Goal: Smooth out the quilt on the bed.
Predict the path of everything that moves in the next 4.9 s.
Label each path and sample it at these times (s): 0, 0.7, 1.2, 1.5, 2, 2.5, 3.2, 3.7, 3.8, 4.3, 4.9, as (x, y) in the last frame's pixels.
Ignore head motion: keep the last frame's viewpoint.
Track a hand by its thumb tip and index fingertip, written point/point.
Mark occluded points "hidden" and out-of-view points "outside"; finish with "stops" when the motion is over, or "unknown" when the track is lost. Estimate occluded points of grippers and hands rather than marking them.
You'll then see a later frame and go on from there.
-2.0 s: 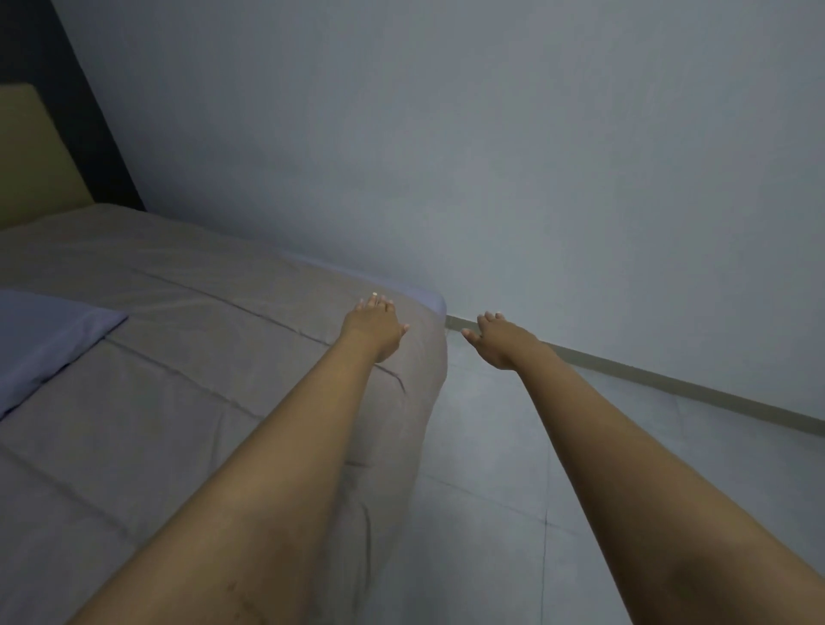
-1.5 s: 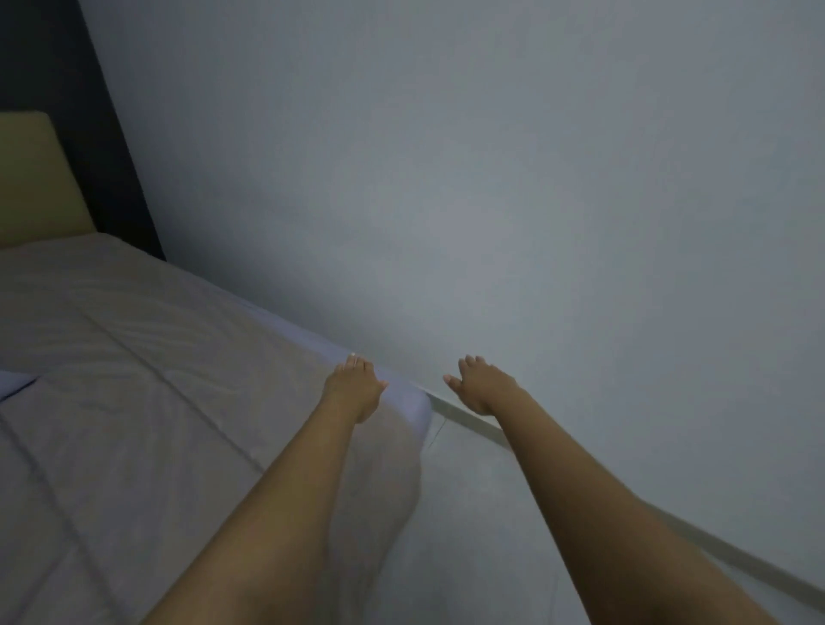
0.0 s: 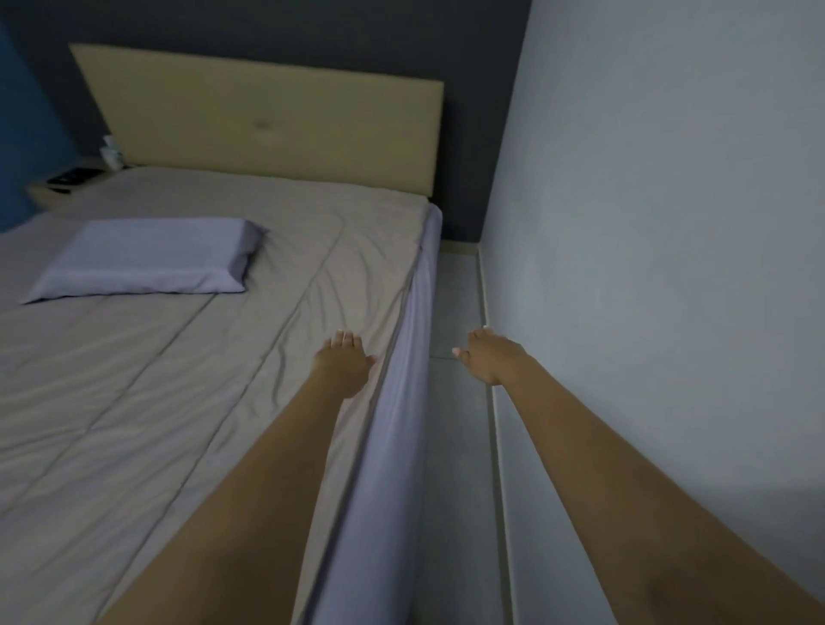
beige-grey quilt: (200, 354) (200, 354) (200, 354) (200, 354) (200, 354) (353, 207) (363, 211) (365, 215) (364, 216) (361, 214) (362, 228)
left hand: (370, 353)/(353, 333) (370, 247)/(354, 239) (367, 195)/(352, 194) (363, 187)/(348, 188) (389, 186)/(377, 189) (398, 218)/(389, 214) (403, 211)/(400, 211) (404, 219)/(393, 215) (404, 219)/(393, 214) (406, 225)/(393, 225) (419, 240)/(417, 238)
right hand: (457, 349)/(472, 331) (417, 235)/(422, 229) (410, 185)/(412, 186) (404, 173)/(406, 173) (408, 179)/(411, 182) (403, 207)/(402, 203) (411, 204)/(412, 202) (415, 207)/(420, 201) (415, 206)/(421, 200) (407, 218)/(403, 215) (416, 229)/(411, 230)

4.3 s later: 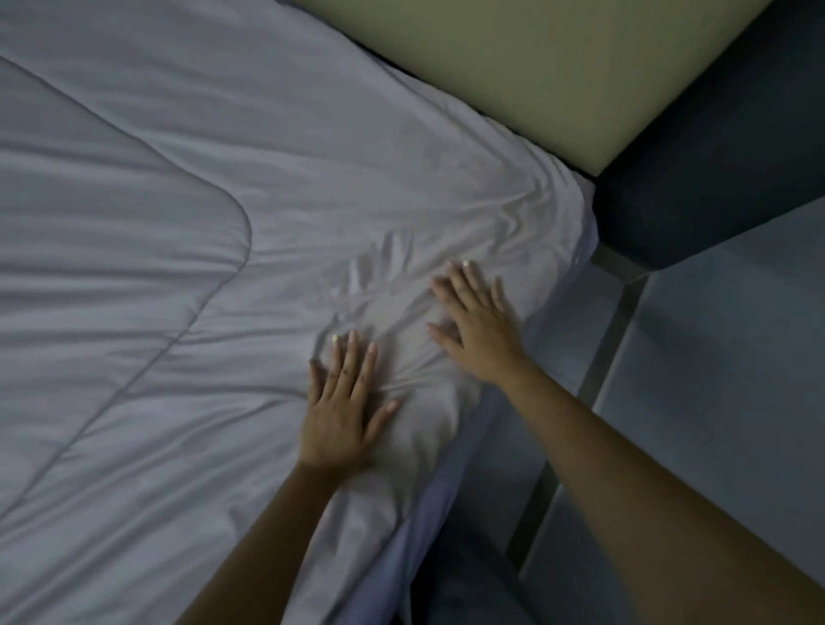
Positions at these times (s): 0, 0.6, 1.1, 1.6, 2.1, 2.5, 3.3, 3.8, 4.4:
beige-grey quilt: (245, 283) (226, 356) (231, 343) (128, 420) outside outside outside outside outside
left hand: (393, 393)/(367, 343) (406, 487)/(415, 450) (402, 478)/(384, 425) (236, 560)/(226, 502) outside outside outside outside outside
right hand: (429, 327)/(436, 281) (445, 371)/(440, 344) (447, 370)/(464, 320) (311, 478)/(336, 415) outside/(194, 602) outside/(202, 601) outside outside outside

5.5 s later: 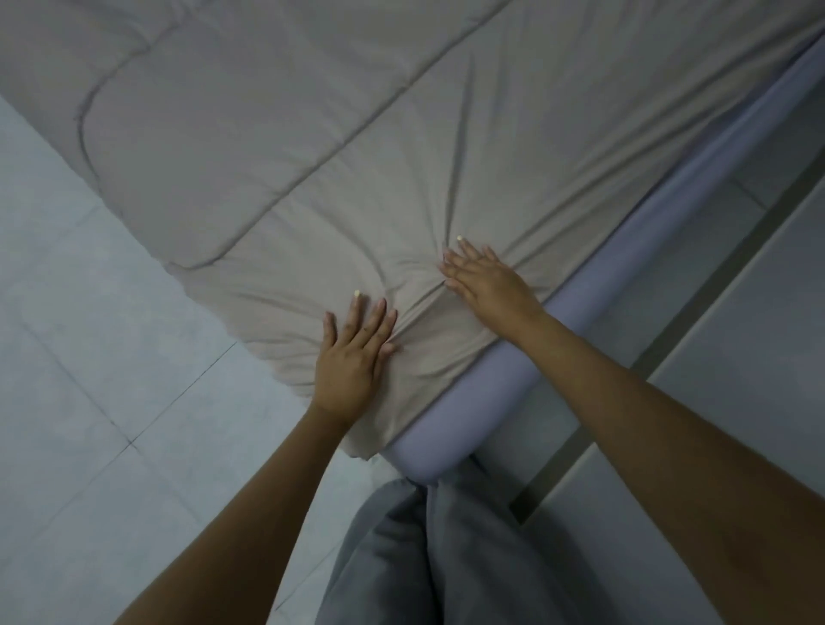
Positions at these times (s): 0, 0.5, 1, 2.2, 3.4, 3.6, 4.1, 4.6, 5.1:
beige-grey quilt: (374, 167) (391, 176) (410, 162) (497, 83) (360, 82) (341, 93) (320, 85) (282, 18) outside
left hand: (388, 335)/(389, 314) (420, 394)/(396, 342) (483, 351)/(460, 298) (634, 196)/(632, 177) (364, 260)/(363, 233) (355, 253)/(360, 224) (262, 158)/(275, 127) (204, 55)/(224, 32) outside
right hand: (447, 278)/(446, 268) (462, 336)/(467, 287) (519, 280)/(527, 231) (686, 125)/(722, 99) (506, 269)/(552, 271) (413, 301)/(462, 295) (306, 211)/(361, 208) (272, 133)/(323, 141) (164, 42)/(223, 60)

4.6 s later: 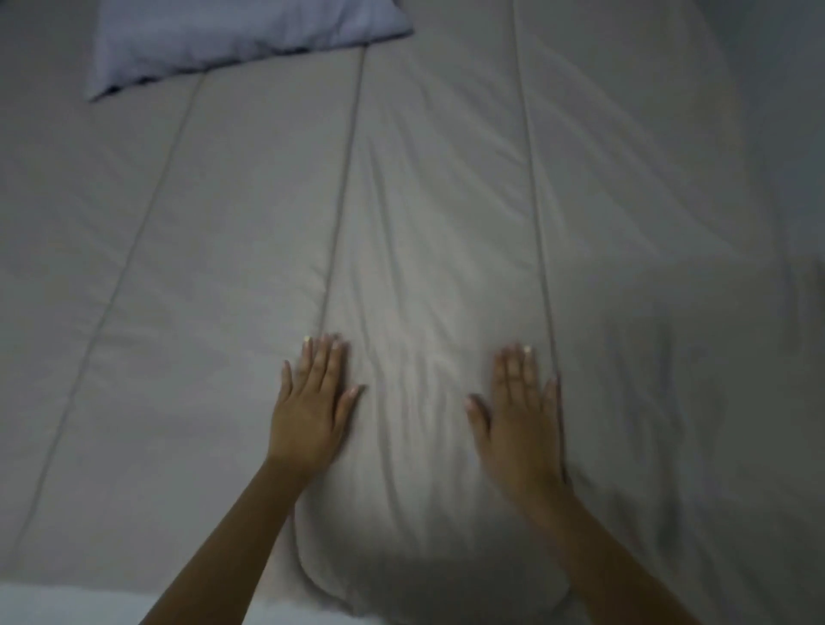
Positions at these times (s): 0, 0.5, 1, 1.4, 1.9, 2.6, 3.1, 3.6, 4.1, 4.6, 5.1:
beige-grey quilt: (400, 296) (268, 308) (121, 317) (60, 311) outside outside outside outside outside outside outside
left hand: (357, 381)/(336, 346) (210, 397)/(209, 363) (96, 415)/(91, 368) (6, 430)/(33, 392) outside outside outside outside outside outside outside
right hand: (473, 396)/(503, 363) (295, 400)/(344, 368) (188, 420)/(264, 391) (106, 436)/(184, 406) outside/(6, 476) outside outside outside outside outside outside

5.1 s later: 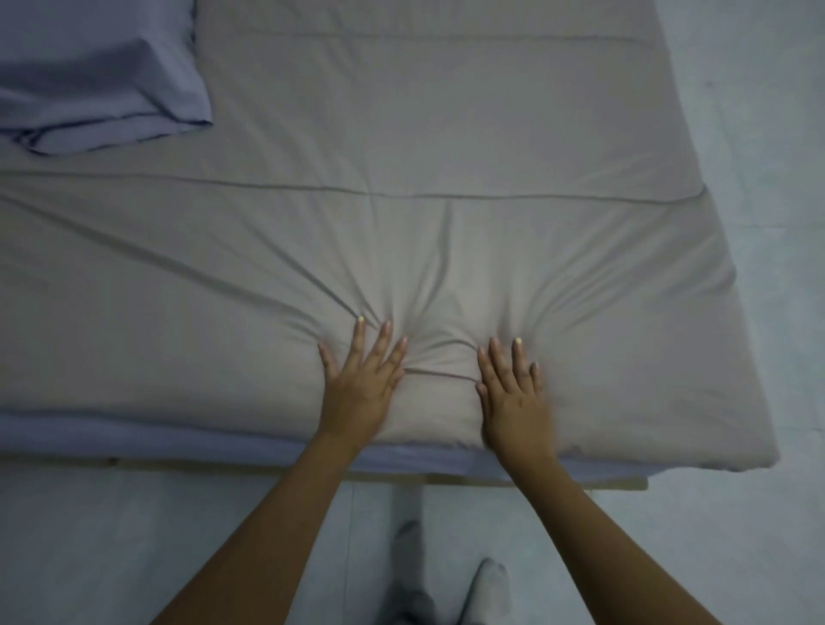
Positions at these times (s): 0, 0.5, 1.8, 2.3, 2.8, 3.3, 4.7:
beige-grey quilt: (387, 232) (279, 236) outside outside outside outside outside
left hand: (400, 375)/(401, 347) (235, 346)/(241, 317) outside outside outside outside outside
right hand: (483, 375)/(485, 359) (323, 350)/(363, 318) outside/(32, 289) outside/(40, 301) outside outside outside

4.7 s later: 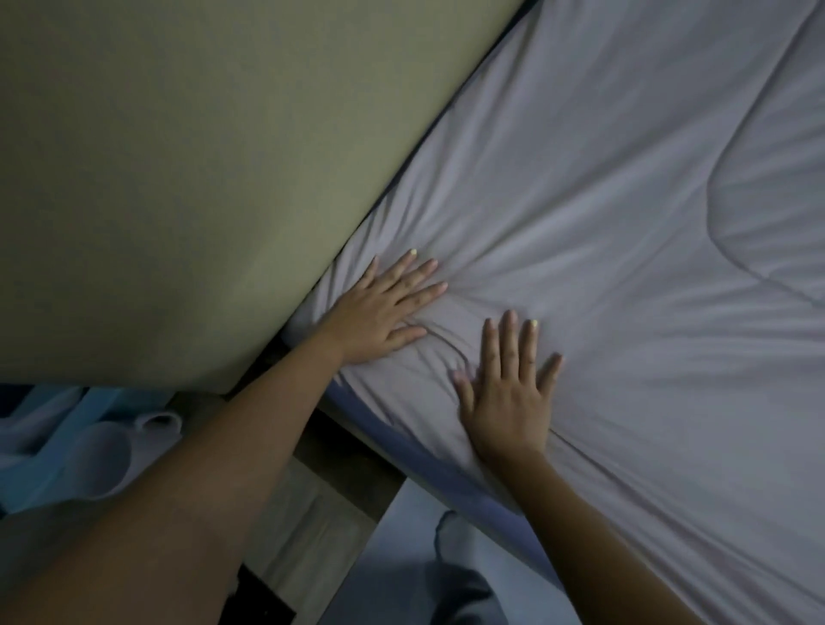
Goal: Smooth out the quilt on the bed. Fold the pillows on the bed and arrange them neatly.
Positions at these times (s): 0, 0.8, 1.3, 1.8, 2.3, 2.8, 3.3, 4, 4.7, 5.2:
beige-grey quilt: (625, 296) (679, 336) (653, 335) (692, 359) (768, 403) outside outside stops
left hand: (423, 327)/(439, 282) (520, 371)/(502, 301) (773, 566)/(791, 508) (784, 571)/(785, 512) outside outside outside outside outside outside
right hand: (460, 367)/(496, 325) (620, 453)/(672, 392) outside outside outside outside outside outside outside outside

